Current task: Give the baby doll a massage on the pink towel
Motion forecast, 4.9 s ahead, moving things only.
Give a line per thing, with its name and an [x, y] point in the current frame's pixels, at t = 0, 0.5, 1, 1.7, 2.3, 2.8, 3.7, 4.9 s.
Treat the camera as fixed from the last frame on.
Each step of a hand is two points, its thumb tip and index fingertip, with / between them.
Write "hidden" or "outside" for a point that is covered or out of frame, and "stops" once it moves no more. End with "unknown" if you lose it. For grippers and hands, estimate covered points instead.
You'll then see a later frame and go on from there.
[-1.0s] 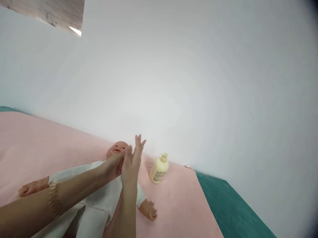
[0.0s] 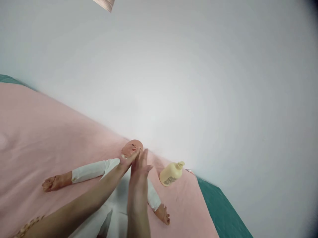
baby doll in white outfit: [118, 197] [118, 197] [118, 186] stops
right hand: [146, 162]/[147, 149] [104, 196]/[108, 171] [130, 177]/[133, 163] [120, 198]/[129, 171] [130, 183]/[139, 166] [141, 179]/[147, 163] [133, 181]/[135, 166] [107, 196]/[112, 170]

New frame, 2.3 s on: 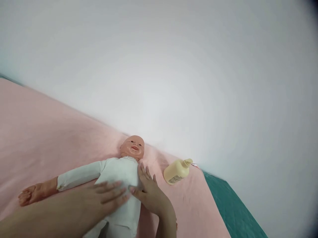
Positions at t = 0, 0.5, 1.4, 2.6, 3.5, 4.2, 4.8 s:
baby doll in white outfit: [116, 190] [116, 190] [115, 191] [115, 192] [115, 195] [115, 195] [114, 200]
right hand: [129, 188]/[139, 166] [141, 184]/[148, 163] [132, 185]/[134, 167] [98, 210]/[107, 173] [162, 202]/[167, 177] unknown

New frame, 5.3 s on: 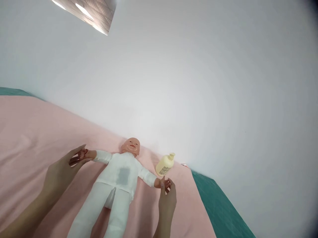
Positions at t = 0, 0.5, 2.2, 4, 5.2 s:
left hand: [87, 154]/[83, 148] [114, 170]/[117, 165] [80, 152]/[79, 152] [80, 151]/[79, 153] [105, 164]/[105, 160]
right hand: [163, 178]/[164, 170] [138, 176]/[136, 170] [158, 173]/[161, 171] [164, 180]/[162, 180] [145, 175]/[147, 168]

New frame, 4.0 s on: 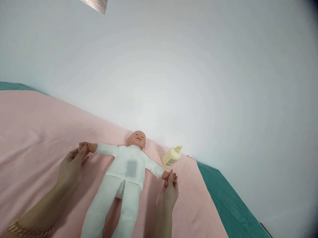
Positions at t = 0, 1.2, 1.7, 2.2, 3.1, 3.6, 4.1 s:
left hand: [88, 146]/[87, 148] [113, 158]/[113, 154] unknown
right hand: [172, 173]/[170, 172] [154, 168]/[155, 162] unknown

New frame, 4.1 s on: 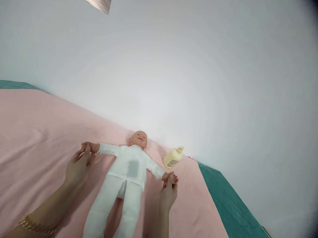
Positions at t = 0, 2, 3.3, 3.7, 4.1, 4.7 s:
right hand: [172, 174]/[169, 173] [169, 171]/[169, 170] [167, 172]/[168, 166] unknown

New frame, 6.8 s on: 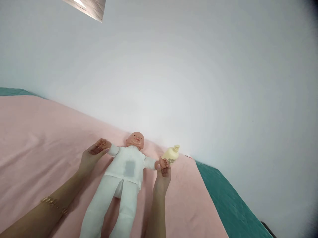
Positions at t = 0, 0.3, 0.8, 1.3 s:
left hand: [108, 148]/[105, 144] [112, 136]/[111, 134] [118, 133]/[118, 136] [121, 133]/[120, 135]
right hand: [159, 164]/[164, 159] [161, 157]/[159, 152] [158, 146]/[153, 147] [154, 145]/[154, 142]

